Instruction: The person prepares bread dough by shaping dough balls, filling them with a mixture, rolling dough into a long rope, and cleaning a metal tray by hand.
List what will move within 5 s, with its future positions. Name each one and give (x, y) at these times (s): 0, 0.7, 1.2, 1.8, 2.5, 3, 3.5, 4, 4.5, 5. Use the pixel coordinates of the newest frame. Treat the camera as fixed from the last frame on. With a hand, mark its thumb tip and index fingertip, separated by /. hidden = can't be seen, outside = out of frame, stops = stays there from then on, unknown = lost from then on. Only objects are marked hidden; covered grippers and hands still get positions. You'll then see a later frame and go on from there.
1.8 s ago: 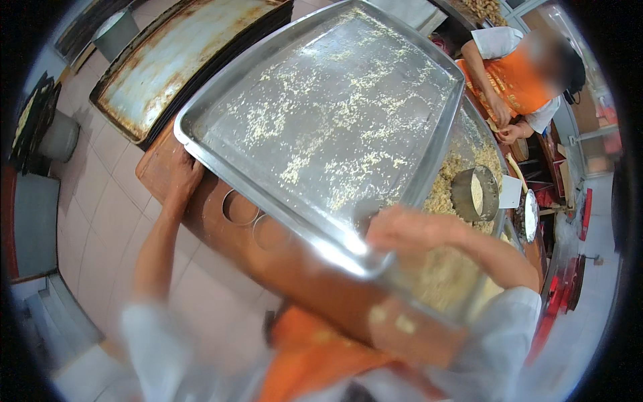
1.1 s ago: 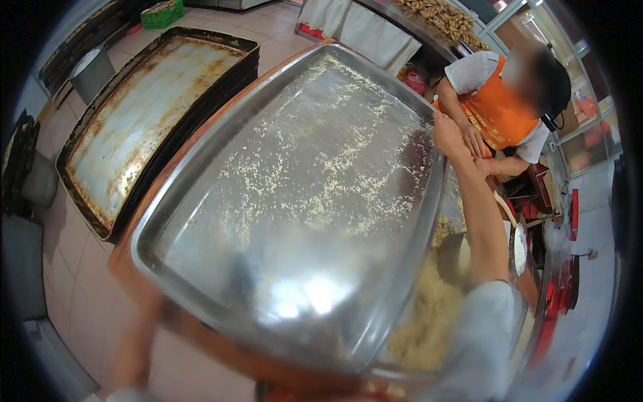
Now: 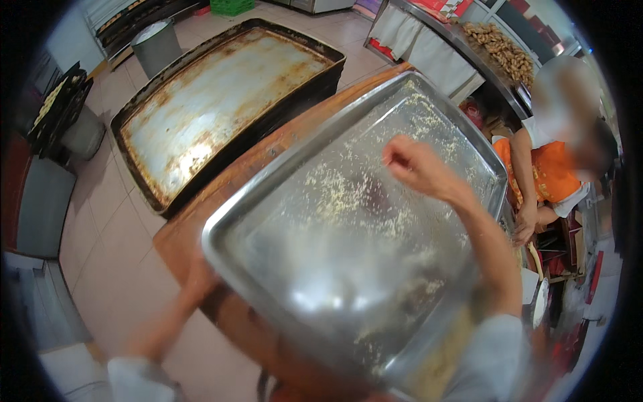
left hand: (232, 256)/(222, 229) (216, 239)/(212, 223) (215, 240)/(210, 224) (223, 239)/(217, 225) (228, 240)/(223, 228) (226, 244)/(217, 226) (231, 240)/(229, 222) (232, 234)/(231, 215) (225, 231)/(225, 217) (231, 238)/(226, 219)
right hand: (394, 166)/(388, 160) (520, 270)/(521, 268) (483, 287)/(484, 285) (481, 250)/(482, 245) (496, 174)/(499, 172) (441, 112)/(442, 106) (360, 146)/(359, 146) (303, 255)/(283, 251) (383, 361)/(372, 346) (361, 303)/(345, 295)

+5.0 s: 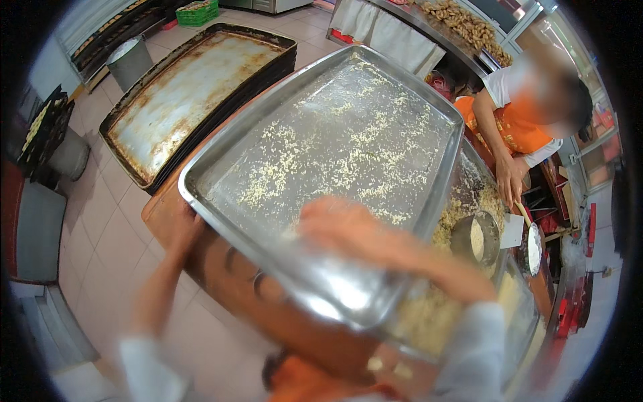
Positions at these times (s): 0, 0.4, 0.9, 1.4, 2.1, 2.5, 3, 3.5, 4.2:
pale dough piece: (375, 364) (375, 364) (375, 364) (375, 364) (375, 364) (375, 364) (375, 364) (388, 363) (405, 360)
short dough chunk: (403, 371) (403, 371) (403, 371) (403, 371) (403, 371) (403, 371) (403, 371) (403, 371) (413, 357)
left hand: (206, 204)/(201, 189) (202, 212)/(200, 195) (204, 207)/(201, 191) (208, 206)/(206, 191) (192, 189)/(186, 176) (376, 208)/(379, 176) (404, 217)/(395, 181) (372, 364)/(377, 355) (402, 363)/(411, 345)
right hand: (319, 231)/(301, 221) (400, 111)/(396, 102) (387, 132)/(386, 127) (429, 108)/(425, 97) (463, 126)/(422, 114) (428, 185)/(382, 171) (457, 207)/(427, 191) (415, 379)/(416, 366) (403, 363)/(409, 350)

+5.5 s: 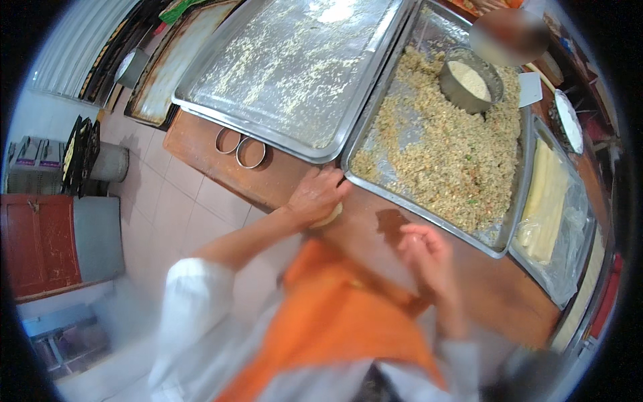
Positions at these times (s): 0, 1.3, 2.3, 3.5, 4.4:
pale dough piece: (330, 214) (337, 227) (378, 127) (422, 135) (459, 131)
left hand: (335, 196)/(339, 189) (327, 233)/(335, 214) (373, 106)/(392, 95) (414, 107)/(433, 108) (448, 118)/(459, 112)
right hand: (411, 240)/(404, 231) (424, 197)/(421, 186) (433, 188)/(434, 168) (479, 123)/(467, 134) (460, 154)/(467, 128)

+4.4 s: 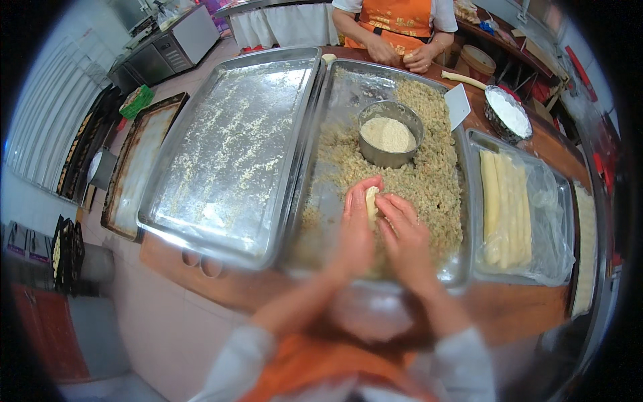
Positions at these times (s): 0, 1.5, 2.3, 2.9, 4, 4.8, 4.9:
pale dough piece: (372, 204) (367, 209) (368, 222) (376, 226) (383, 252) (377, 254) (376, 253)
left hand: (360, 193)/(374, 179) (351, 196)/(364, 189) (354, 195)/(372, 199) (356, 185)/(385, 193) (369, 239)/(379, 233) (376, 255)/(384, 239) (382, 256)/(386, 238)
right hand: (382, 222)/(380, 197) (374, 226)/(378, 209) (361, 216)/(364, 190) (370, 247)/(380, 196) (387, 234)/(373, 236) (385, 238)/(386, 236) (389, 236)/(389, 235)

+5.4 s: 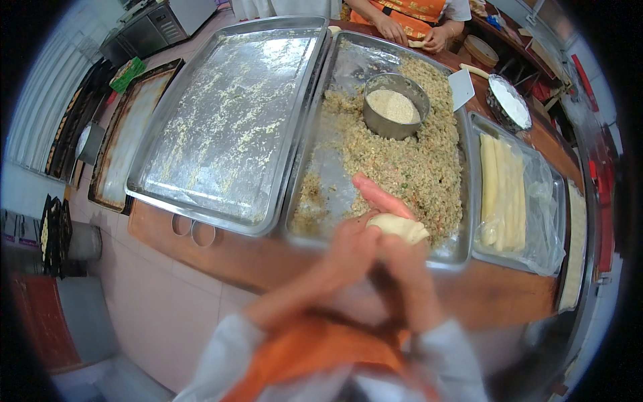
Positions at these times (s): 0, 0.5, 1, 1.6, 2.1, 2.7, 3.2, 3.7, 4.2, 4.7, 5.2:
pale dough piece: (394, 228) (385, 234) (389, 232) (380, 237) (372, 222) (369, 217) (364, 207) (365, 217) (278, 261) (244, 258) (251, 192)
left hand: (384, 243)/(385, 214) (386, 246)/(385, 214) (390, 240)/(385, 206) (375, 253)/(371, 218) (359, 231)/(367, 208) (352, 205)/(363, 200) (345, 202)/(351, 182) (374, 232)/(366, 198) (284, 267)/(274, 237) (265, 279)/(247, 250) (238, 255)/(223, 236)
right hand: (386, 221)/(374, 193) (406, 216)/(372, 208) (413, 209)/(377, 205) (405, 209)/(367, 214) (380, 213)/(368, 189) (395, 219)/(391, 204) (390, 220)/(389, 203) (393, 238)/(389, 232) (424, 235)/(435, 227) (414, 233)/(422, 223) (408, 238)/(416, 229)

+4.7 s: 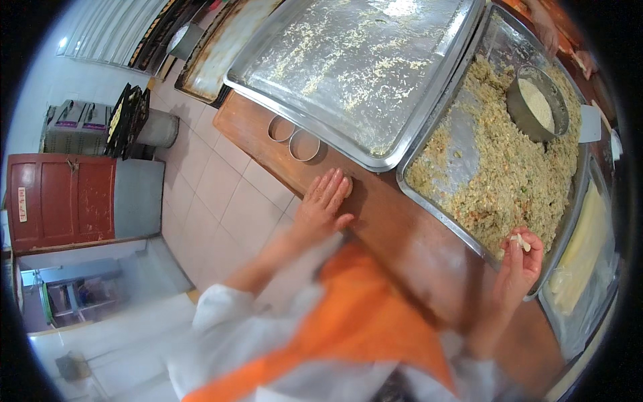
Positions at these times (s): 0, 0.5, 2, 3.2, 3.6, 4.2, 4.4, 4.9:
pale dough piece: (345, 187) (380, 119) stops
clear plastic sheet: (583, 261) (583, 261) (583, 261) (583, 261) (583, 261) (591, 300) (594, 278) (598, 277)
left hand: (350, 215)/(346, 179) (335, 181)/(325, 155) (375, 195)/(378, 193) (363, 176)/(363, 173) (356, 171)/(357, 170) (346, 175)/(347, 173) (340, 177)/(343, 174) (331, 190)/(331, 180)
right hand: (513, 242)/(524, 236) (509, 244)/(520, 240) (543, 325)/(555, 310) outside (565, 304)/(578, 288) unknown

